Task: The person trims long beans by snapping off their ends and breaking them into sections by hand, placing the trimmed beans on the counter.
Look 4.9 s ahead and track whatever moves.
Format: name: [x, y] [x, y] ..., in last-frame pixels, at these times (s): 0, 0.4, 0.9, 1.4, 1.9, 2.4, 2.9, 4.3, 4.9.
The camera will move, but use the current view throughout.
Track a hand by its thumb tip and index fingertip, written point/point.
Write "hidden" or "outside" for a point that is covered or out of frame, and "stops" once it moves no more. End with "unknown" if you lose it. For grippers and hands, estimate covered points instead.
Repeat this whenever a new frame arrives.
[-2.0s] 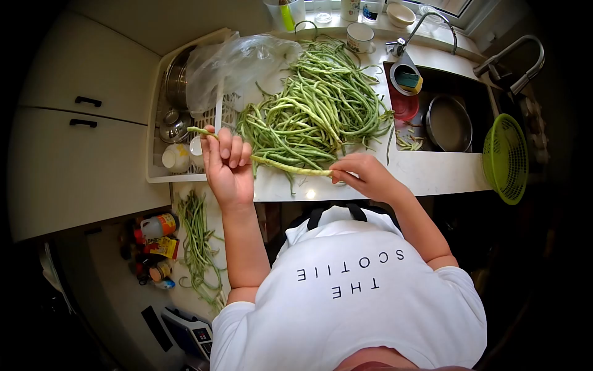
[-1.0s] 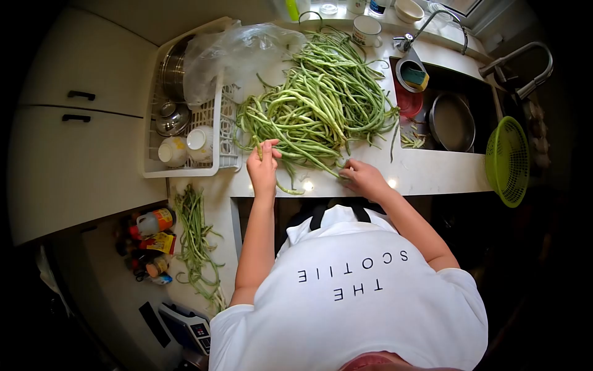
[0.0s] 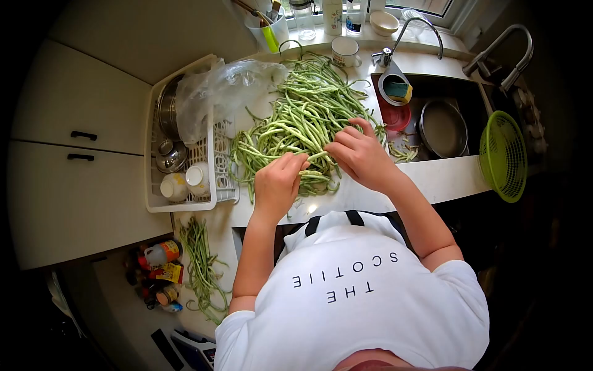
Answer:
small bunch of long beans: [306, 167] [307, 172] [307, 175] [296, 158] [305, 152] [309, 166] [320, 173] [307, 161] [309, 168]
left hand: [301, 169]/[305, 159] [302, 167]/[307, 160] [306, 170]/[322, 170] [285, 138]/[294, 122] [295, 146]/[304, 151] [310, 161]/[312, 162] [318, 171]/[319, 171] [294, 162]/[302, 145] [288, 179]/[299, 156]
right hand: [337, 155]/[330, 148] [396, 111]/[390, 108] [338, 159]/[320, 161] [311, 183]/[301, 180] [329, 156]/[329, 145] [321, 173]/[325, 168] [328, 178]/[335, 175] [331, 161]/[328, 144] [344, 164]/[348, 162]

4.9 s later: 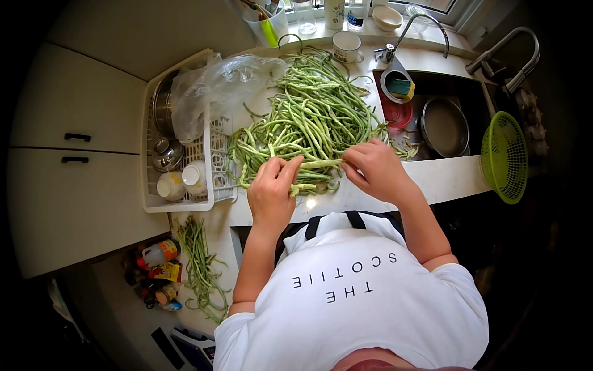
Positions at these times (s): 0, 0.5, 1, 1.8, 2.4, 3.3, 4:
small bunch of long beans: [310, 172] [330, 166] [344, 156] [205, 192] [219, 180] [158, 216] [176, 238]
left hand: [289, 182]/[301, 159] [310, 175]/[318, 160] [324, 162]/[323, 155] [137, 213]/[157, 186] [121, 197]/[118, 174] [130, 206]/[129, 189] [133, 247]/[139, 242]
right hand: [347, 167]/[351, 165] [356, 151]/[362, 155] [395, 120]/[398, 122] [282, 162]/[275, 158] [342, 151]/[325, 144] [346, 158]/[336, 152] [325, 172]/[320, 181]

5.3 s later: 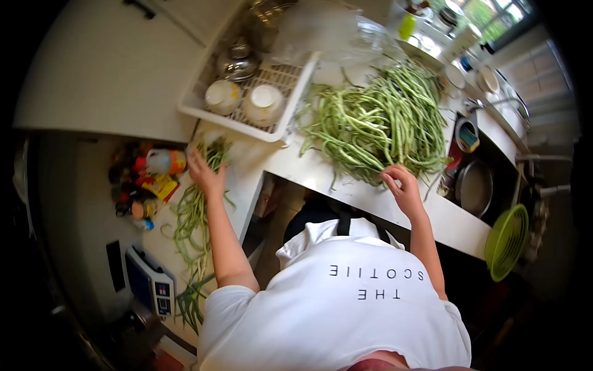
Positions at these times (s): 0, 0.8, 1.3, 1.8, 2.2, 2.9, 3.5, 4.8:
small bunch of long beans: [196, 204] [252, 196] stops
pale green long bean: hidden [424, 148] [434, 164] [436, 168] [416, 142] [413, 135] [391, 140] [411, 138]
left hand: [219, 164]/[198, 147] [416, 150]/[419, 146] [434, 165]/[436, 160] [435, 170]/[429, 168] [426, 143]/[420, 150] [370, 64]/[382, 65] [350, 70]/[363, 73] [418, 143]/[415, 138]
right hand: [385, 176]/[384, 177] [442, 164]/[442, 150] [441, 174]/[444, 168] [445, 173]/[450, 168] [479, 169]/[478, 174] [427, 179]/[412, 162] [441, 168]/[422, 170] [449, 159]/[453, 146]

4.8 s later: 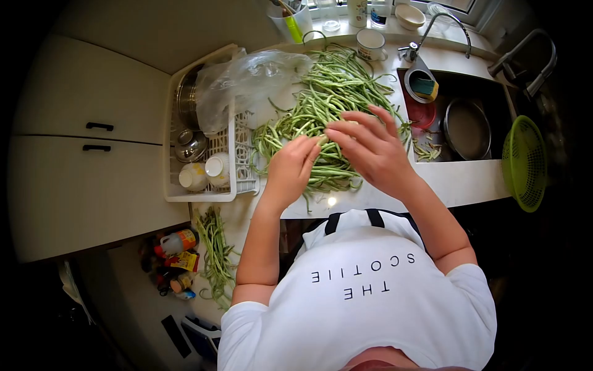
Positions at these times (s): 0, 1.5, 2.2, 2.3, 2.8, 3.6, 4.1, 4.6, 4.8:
pale green long bean: [310, 147] [287, 184] [322, 172] [321, 174] [323, 181] [338, 183] [323, 176] [328, 179] [320, 178]
thin green long bean: hidden [347, 167] [347, 145] [348, 145] [345, 153] [345, 160] [314, 159] [330, 150] [322, 151]
left hand: [318, 147]/[318, 142] [289, 141]/[300, 140] [339, 150]/[341, 149] [341, 152]/[343, 150] [337, 152]/[342, 149] [345, 159]/[342, 156] [304, 157]/[320, 154] [317, 142]/[333, 133] [317, 146]/[331, 131]
right hand: [348, 146]/[337, 134] [351, 161]/[359, 158] [350, 154]/[348, 148] [350, 156]/[348, 148] [355, 161]/[354, 153] [352, 163]/[354, 162] [416, 121]/[418, 121] [340, 162]/[333, 147] [331, 161]/[325, 152]

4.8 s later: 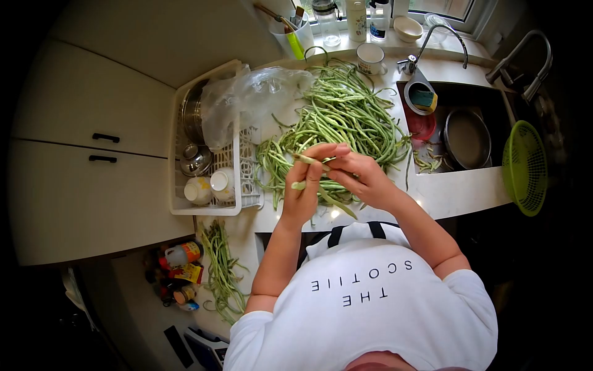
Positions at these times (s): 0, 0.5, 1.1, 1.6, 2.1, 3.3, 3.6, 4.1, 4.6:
pale green long bean: [322, 193] [298, 191] [297, 195] [283, 187] [295, 197] [318, 209] [311, 199] [314, 211] [312, 214]
thin green long bean: [324, 167] [312, 155] [311, 181] [287, 177] [296, 181] hidden hidden hidden hidden
thin pale long bean: hidden hidden hidden hidden hidden [301, 151] [274, 158] [335, 161] [346, 169]
left hand: [320, 163]/[333, 148] [248, 162]/[261, 142] [253, 168]/[269, 165] [215, 184]/[234, 181] [275, 150]/[283, 142] [324, 162]/[326, 159] [297, 157]/[305, 157] [334, 176]/[330, 195] [340, 191]/[331, 202]
right hand: [333, 176]/[327, 167] [361, 163]/[350, 162] [348, 185]/[347, 185] [399, 148]/[394, 150] [365, 147]/[366, 142] [342, 171]/[341, 173] [367, 144]/[361, 152] [371, 148]/[366, 117] [362, 156]/[355, 124]

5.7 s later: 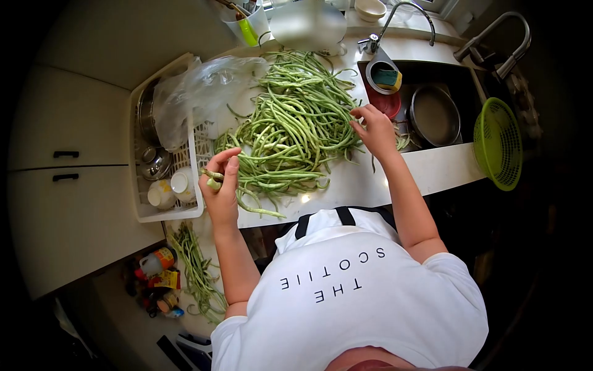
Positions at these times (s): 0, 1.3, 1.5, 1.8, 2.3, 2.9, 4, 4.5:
pale green long bean: [241, 201] [236, 198] [242, 193] [240, 198] [243, 197] [203, 192] [206, 204] [204, 213]
thick green long bean: hidden [260, 176] [258, 172] [260, 163] [264, 162] [223, 169] [239, 180] [229, 200]
left hand: [234, 158]/[237, 152] [221, 138]/[228, 122] [232, 142]/[244, 131] [223, 140]/[234, 142] [227, 139]/[237, 137] [140, 176]/[142, 150] [140, 190]/[149, 172] [145, 201]/[163, 179]
right hand: [351, 120]/[353, 114] [317, 203]/[307, 196] [308, 192]/[297, 180] [286, 180]/[275, 175] [288, 170]/[279, 171] [310, 170]/[301, 162] [320, 151]/[305, 145] [321, 180]/[316, 173]

